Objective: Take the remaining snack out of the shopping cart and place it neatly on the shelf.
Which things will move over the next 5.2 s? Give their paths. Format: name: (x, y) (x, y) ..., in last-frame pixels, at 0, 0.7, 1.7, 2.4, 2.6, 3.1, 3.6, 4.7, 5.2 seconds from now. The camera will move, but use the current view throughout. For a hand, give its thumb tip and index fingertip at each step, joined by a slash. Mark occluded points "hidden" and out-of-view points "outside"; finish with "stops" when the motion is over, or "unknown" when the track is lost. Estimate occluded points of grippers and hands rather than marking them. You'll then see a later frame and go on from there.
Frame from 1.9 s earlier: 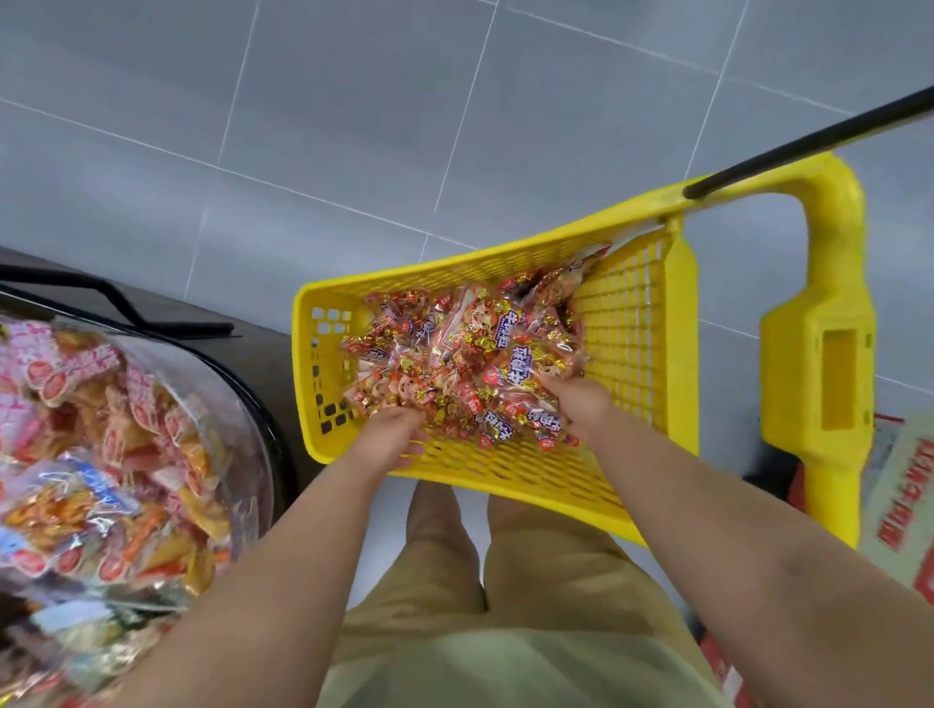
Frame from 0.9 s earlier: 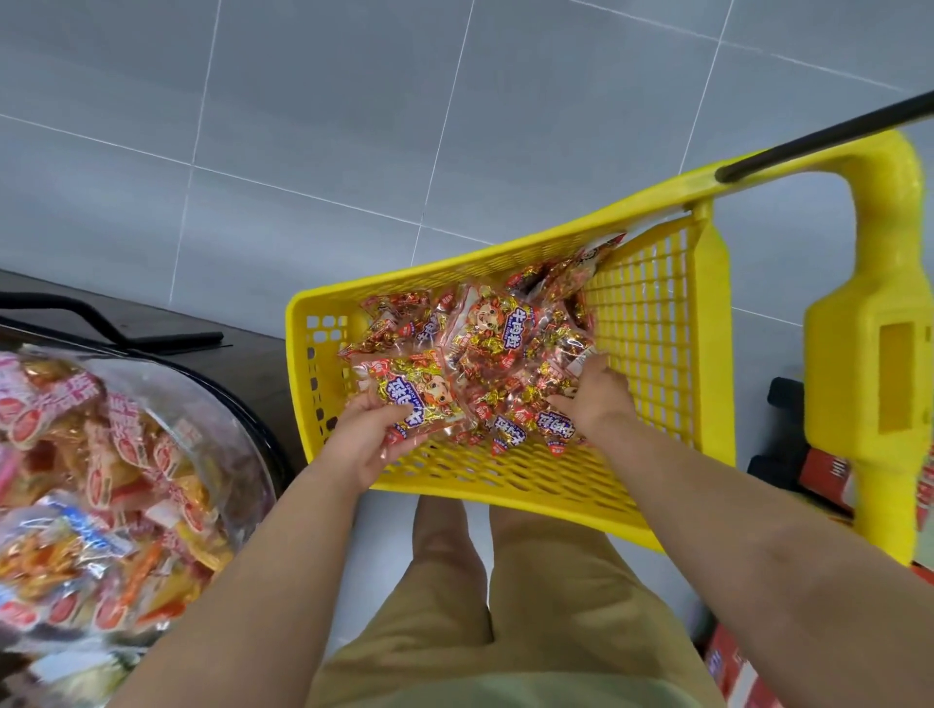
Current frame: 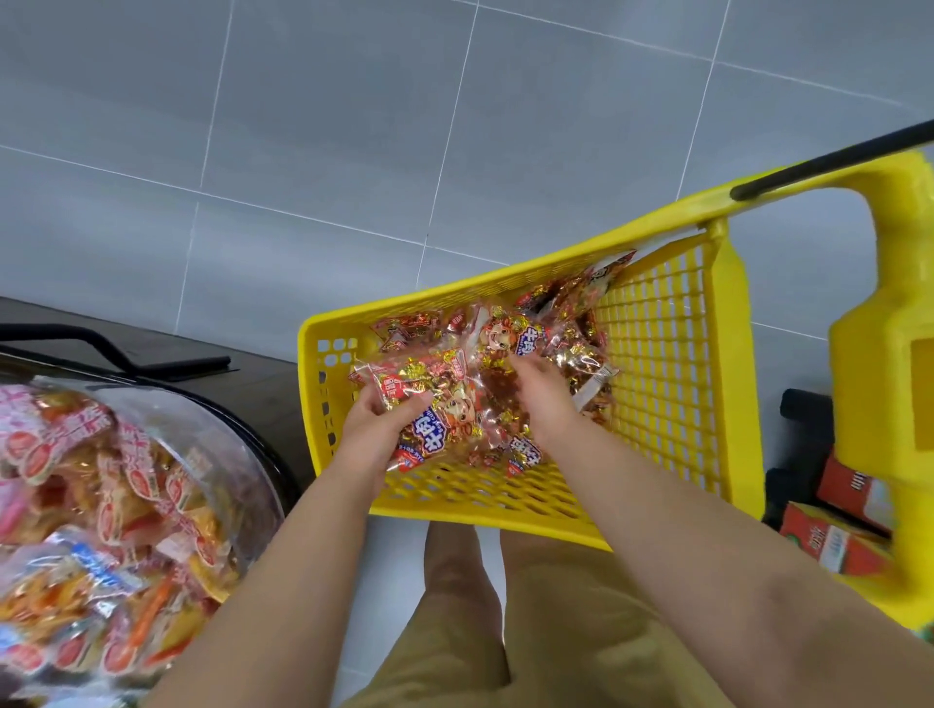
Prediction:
red beef-cube snack packet: (401, 391) (355, 423) hidden hidden hidden hidden hidden hidden hidden
red beef-cube snack packet: (433, 416) (385, 446) outside outside outside outside outside outside outside
red beef-cube snack packet: (509, 339) (490, 338) (300, 674) outside outside outside outside outside outside
left hand: (431, 394)/(401, 379) (378, 430)/(366, 419) outside outside outside outside outside outside outside
right hand: (504, 355)/(512, 357) (487, 352)/(515, 339) (308, 678)/(316, 602) outside outside outside outside outside outside

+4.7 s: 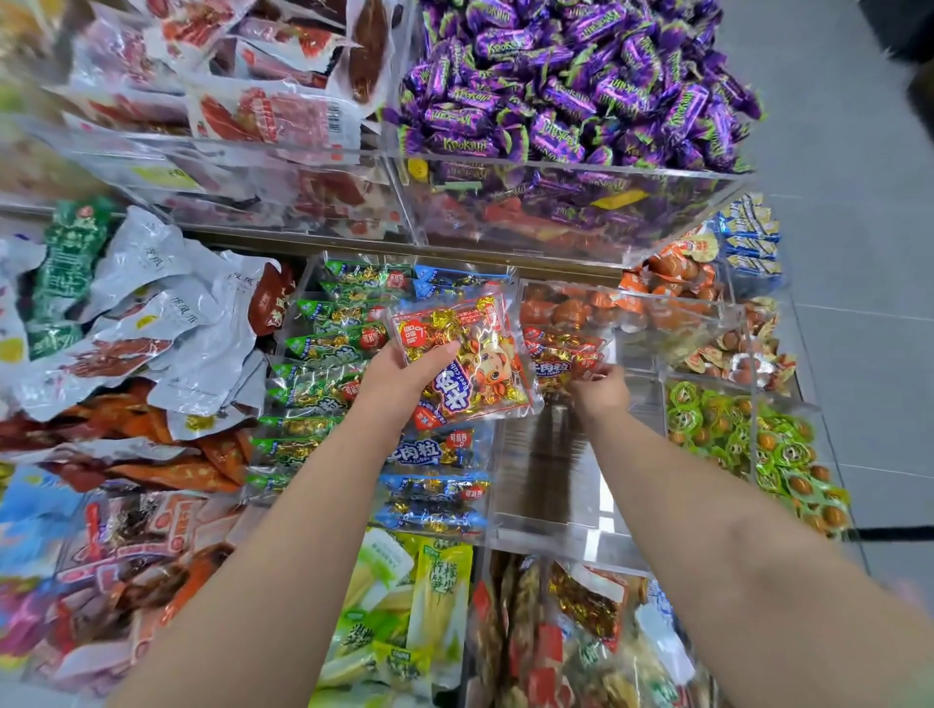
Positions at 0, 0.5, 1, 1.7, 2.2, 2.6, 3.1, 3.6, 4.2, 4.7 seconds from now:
red beef-cube snack packet: hidden hidden (501, 377) (470, 335) (459, 327) (466, 335) (556, 382) (580, 408) (551, 389) (551, 405)
red beef-cube snack packet: (463, 359) (471, 366) (569, 370) (614, 403) (551, 367) stops
left hand: (457, 346)/(441, 340) (476, 355)/(452, 343) (559, 402)/(495, 332) (473, 323)/(455, 307) (461, 323)/(452, 313) (459, 344)/(456, 325) (553, 396)/(555, 342) (521, 395)/(473, 299) stops
right hand: (566, 382)/(587, 373) (576, 363)/(577, 370) (593, 384)/(620, 372) (615, 397)/(636, 386) (532, 391)/(583, 365) (526, 400)/(602, 376) (568, 385)/(596, 297) (590, 416)/(598, 404) (523, 408)/(589, 374) (545, 431)/(609, 412)

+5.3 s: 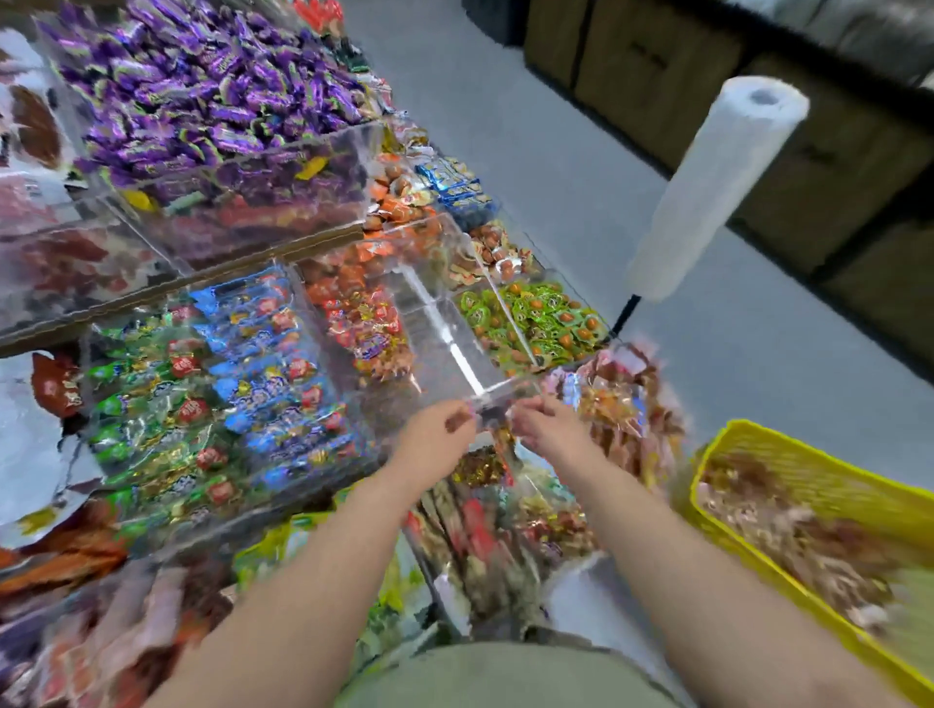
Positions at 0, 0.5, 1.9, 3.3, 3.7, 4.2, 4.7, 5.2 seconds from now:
red beef-cube snack packet: hidden hidden hidden (785, 585) (796, 581) (797, 567) (794, 562) (805, 567)
red beef-cube snack packet: hidden hidden (860, 597) (860, 597) (860, 597) (860, 597) (862, 595) (801, 552)
left hand: (471, 420)/(477, 426) (486, 644)/(490, 657) (781, 567)/(784, 575) (762, 540)/(773, 548) (760, 538)/(764, 549) (796, 538)/(779, 533) (787, 539)/(773, 527) (833, 529)/(786, 525)
right hand: (511, 413)/(508, 411) outside outside (802, 572)/(789, 599) (809, 561)/(794, 590) (828, 557)/(815, 578) (862, 587)/(865, 600) (823, 562)/(821, 560)

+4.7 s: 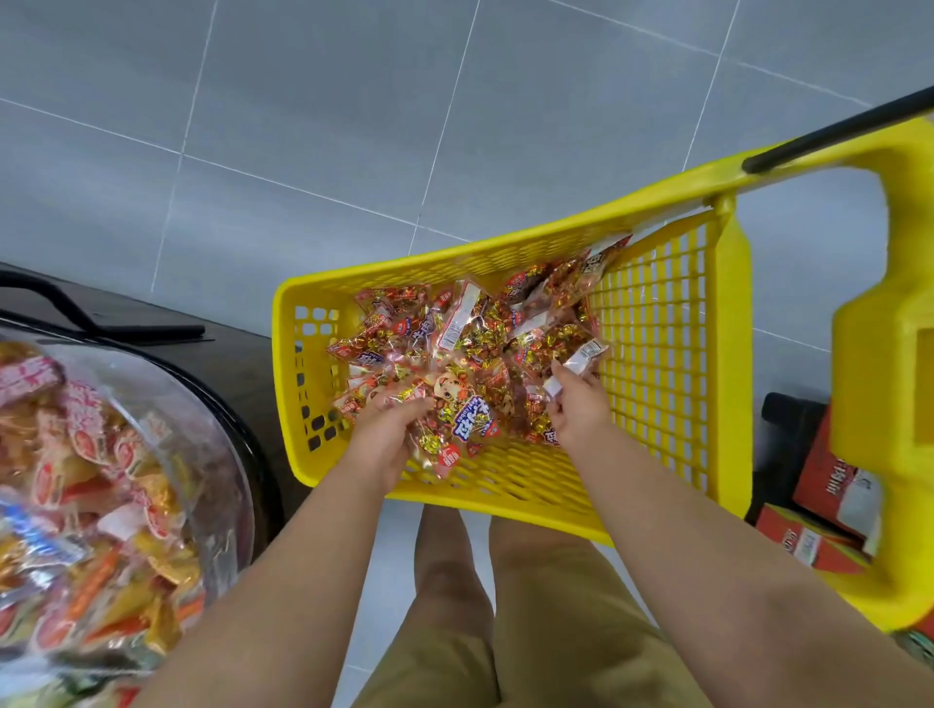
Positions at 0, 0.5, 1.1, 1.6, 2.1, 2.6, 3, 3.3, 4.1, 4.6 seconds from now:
red beef-cube snack packet: (457, 420) (451, 449) (445, 452) (319, 558) outside outside outside outside outside outside
red beef-cube snack packet: (560, 358) (457, 405) (436, 405) (284, 497) outside outside outside outside outside outside
red beef-cube snack packet: (581, 274) (581, 274) (571, 292) (420, 390) outside outside outside outside outside outside
left hand: (432, 406)/(424, 385) (451, 382)/(433, 374) (448, 402)/(421, 393) (286, 505)/(265, 492) outside outside outside unknown
right hand: (548, 364)/(559, 371) (472, 417)/(472, 410) (573, 317)/(575, 315) (448, 365)/(448, 369) outside outside outside outside outside outside

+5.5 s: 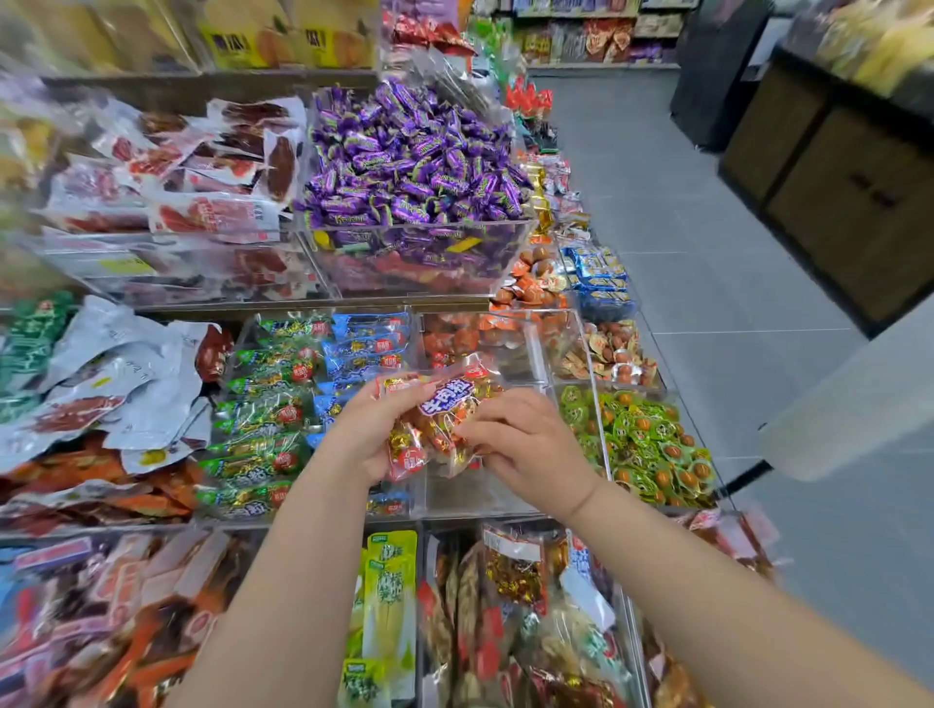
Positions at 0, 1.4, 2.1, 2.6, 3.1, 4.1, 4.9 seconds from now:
red beef-cube snack packet: (404, 434) (407, 383) (488, 377) (452, 420) (460, 418) (461, 445) (465, 466)
red beef-cube snack packet: (458, 412) (465, 433) (461, 420) stops
left hand: (437, 389)/(424, 387) (394, 368)/(396, 363) (448, 380)/(444, 374) (467, 378)/(466, 387) (439, 358)/(432, 347) (428, 417)/(383, 353) (426, 419)/(384, 353)
right hand: (479, 432)/(456, 416) (449, 461)/(496, 444) (483, 394)/(477, 396) (455, 428)/(469, 411) (477, 422)/(480, 403) (455, 468)/(473, 452) (466, 431)/(508, 414)

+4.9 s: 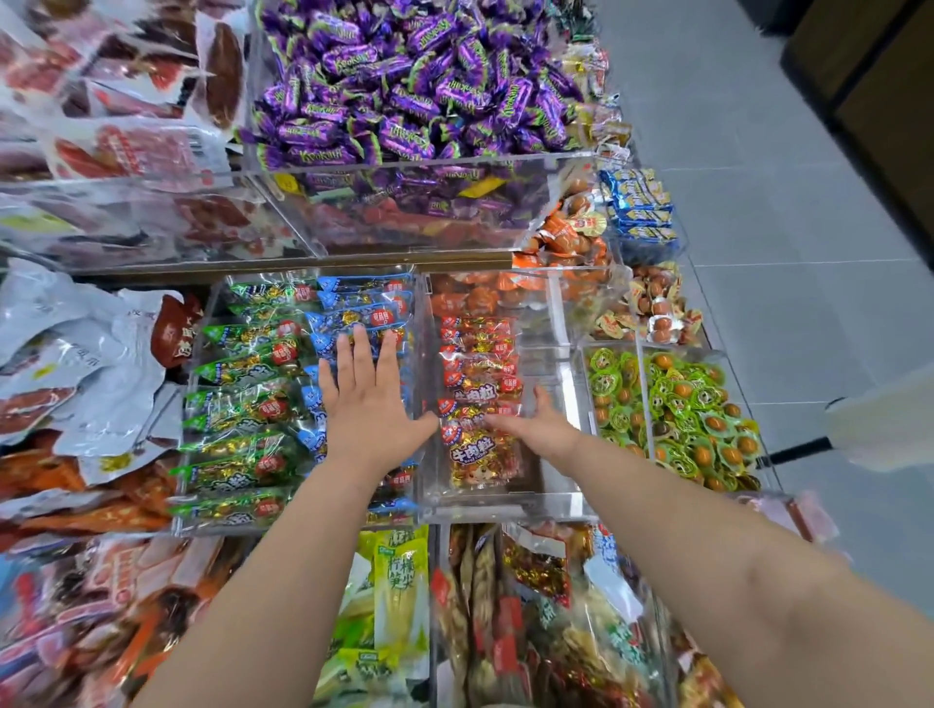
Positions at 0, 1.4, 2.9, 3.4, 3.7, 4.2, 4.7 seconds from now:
left hand: (434, 405)/(382, 327) outside outside outside outside outside outside
right hand: (482, 415)/(529, 386) outside outside outside outside outside outside

